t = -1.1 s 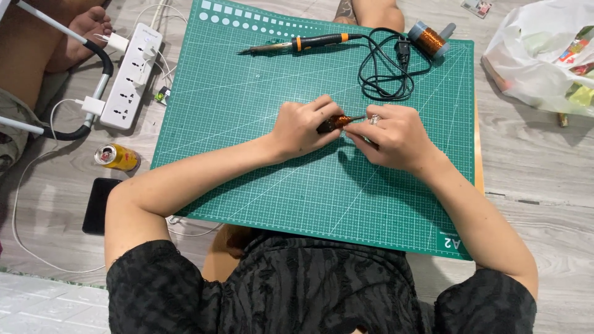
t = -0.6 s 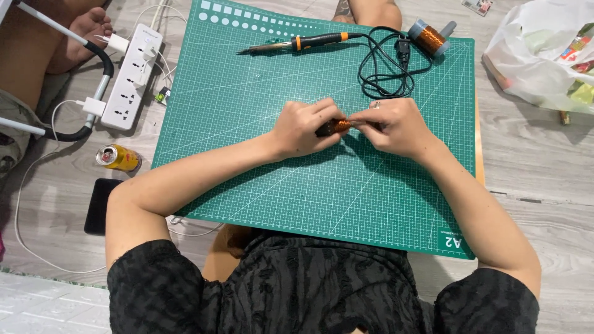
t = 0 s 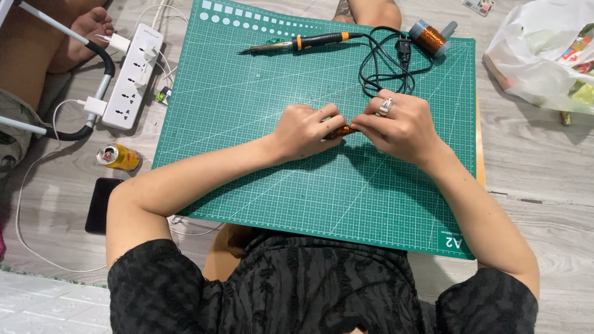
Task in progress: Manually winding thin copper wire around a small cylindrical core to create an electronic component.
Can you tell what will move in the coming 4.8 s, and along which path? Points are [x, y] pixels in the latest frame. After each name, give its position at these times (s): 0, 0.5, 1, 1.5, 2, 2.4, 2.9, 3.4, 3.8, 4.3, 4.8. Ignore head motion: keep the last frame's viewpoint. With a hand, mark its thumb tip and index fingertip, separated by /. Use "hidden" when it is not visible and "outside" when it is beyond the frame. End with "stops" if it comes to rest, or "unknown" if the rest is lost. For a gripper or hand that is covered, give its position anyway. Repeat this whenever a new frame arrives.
small dark core wound with copper wire: [340, 132] [335, 119] [341, 138] [336, 127] [335, 120] [341, 139] [340, 131] [335, 119] [333, 116] [335, 120] [344, 134]
left hand: [342, 128]/[338, 125] [342, 122]/[335, 112] [344, 138]/[341, 130] [342, 131]/[336, 118] [346, 127]/[335, 112] [349, 142]/[345, 128] [346, 137]/[343, 123] [344, 124]/[340, 111] [340, 119]/[337, 109] [344, 123]/[339, 111] [345, 134]/[344, 123]
right hand: [354, 116]/[362, 122] [352, 122]/[354, 126] [358, 120]/[356, 122] [353, 121]/[357, 127] [360, 123]/[362, 127] [355, 111]/[356, 114] [377, 108]/[359, 112] [351, 135]/[351, 124] [348, 137]/[346, 139] [361, 129]/[358, 133] [356, 120]/[355, 120]

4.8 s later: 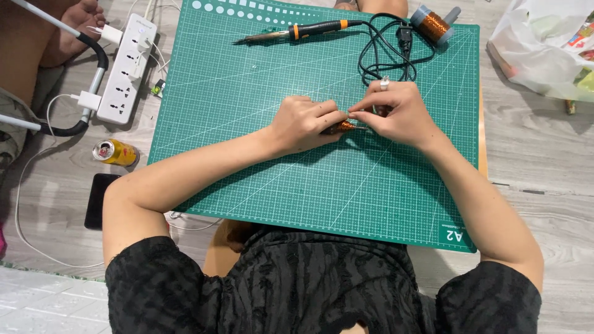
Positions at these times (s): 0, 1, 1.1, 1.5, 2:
small dark core wound with copper wire: [342, 127] [333, 109] [332, 109] [332, 106] [335, 118]
left hand: [343, 127]/[342, 116] [340, 116]/[334, 102] [340, 116]/[334, 102] [339, 112]/[333, 100] [343, 123]/[339, 110]

